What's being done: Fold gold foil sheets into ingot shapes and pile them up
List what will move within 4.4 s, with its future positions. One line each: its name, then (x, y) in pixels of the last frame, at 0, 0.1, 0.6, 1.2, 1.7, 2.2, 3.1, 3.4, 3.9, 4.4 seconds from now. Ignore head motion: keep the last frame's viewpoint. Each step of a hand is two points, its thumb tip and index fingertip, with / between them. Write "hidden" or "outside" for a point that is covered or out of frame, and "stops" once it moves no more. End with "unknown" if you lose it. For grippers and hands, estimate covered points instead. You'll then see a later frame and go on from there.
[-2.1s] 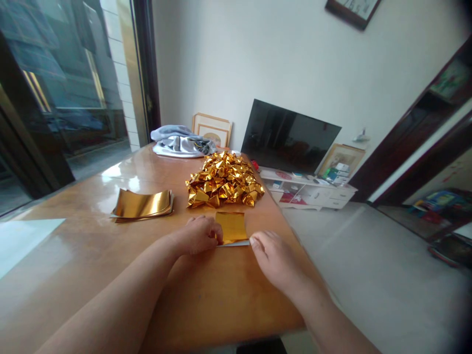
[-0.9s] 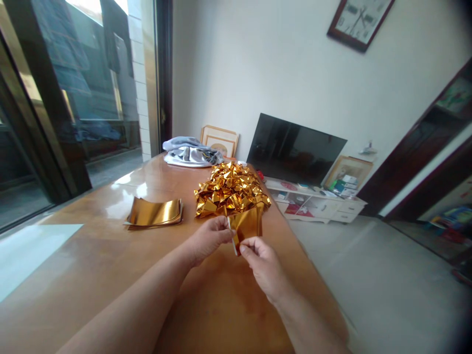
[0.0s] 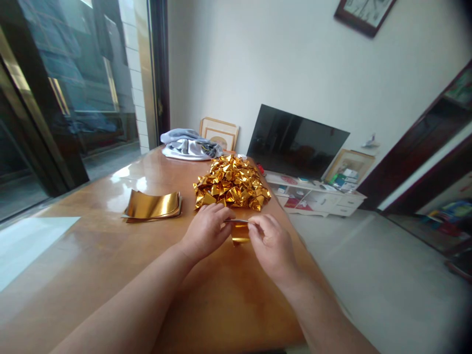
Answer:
gold foil sheet with white back: (240, 231) (241, 227) (246, 237) stops
left hand: (232, 223)/(234, 223) (229, 222)/(231, 223) (234, 244)/(237, 248) (232, 253)/(234, 254) (228, 242)/(229, 244) (228, 244)/(229, 246) (227, 243)/(233, 242) (229, 245)/(245, 251) stops
right hand: (255, 227)/(248, 224) (258, 228)/(251, 224) (263, 251)/(257, 248) (257, 252)/(254, 254) (256, 246)/(256, 251) (256, 247)/(256, 248) (256, 248)/(258, 245) (256, 247)/(258, 244) stops

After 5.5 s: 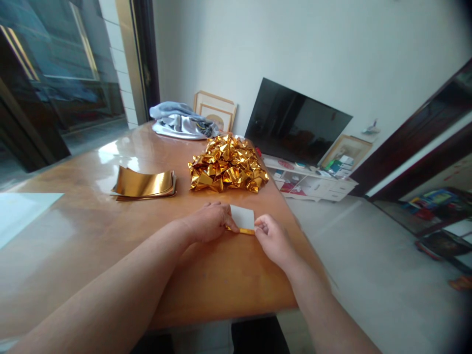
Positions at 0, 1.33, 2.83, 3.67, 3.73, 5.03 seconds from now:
right hand: (258, 228)/(256, 228) (247, 246)/(240, 234) (239, 245)/(232, 231) (261, 247)/(252, 236) (262, 247)/(253, 237) (246, 215)/(242, 206)

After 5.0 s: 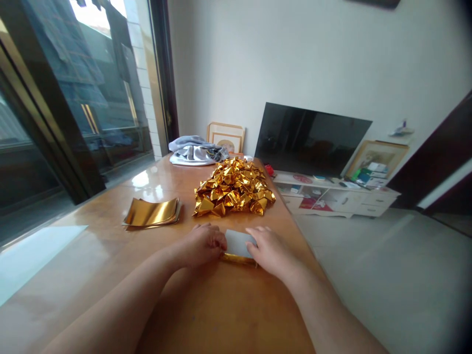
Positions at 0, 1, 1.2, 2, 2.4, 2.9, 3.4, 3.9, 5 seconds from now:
gold foil sheet with white back: (238, 247) (239, 249) (241, 250) (238, 276) (238, 268) (238, 251) (235, 262) (233, 264) (232, 248)
left hand: (217, 250)/(224, 255) (217, 254)/(224, 258) (223, 265)/(231, 255) (222, 247)/(229, 255) (215, 234)/(227, 235) (220, 240)/(225, 237) (220, 244)/(229, 245) (226, 267)/(228, 258) (235, 254)/(224, 258)
right hand: (248, 242)/(246, 232) (249, 233)/(248, 225) (248, 237)/(246, 226) (244, 235)/(242, 222) (245, 245)/(239, 231) (249, 237)/(249, 236) (255, 254)/(247, 254) (256, 267)/(251, 261) (244, 249)/(248, 259)

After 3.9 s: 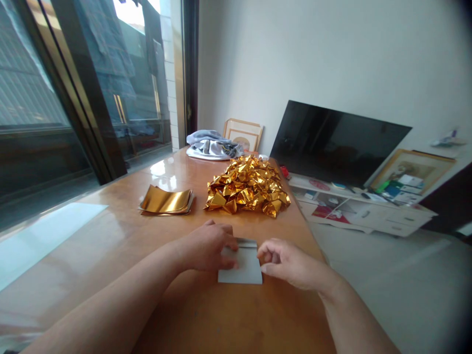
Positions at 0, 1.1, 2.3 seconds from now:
gold foil sheet with white back: (240, 263) (241, 246) (241, 247)
left hand: (234, 265)/(236, 256) (245, 254)/(233, 255) (230, 244)/(230, 245)
right hand: (265, 271)/(259, 263) (253, 250)/(257, 261) (247, 265)/(247, 252)

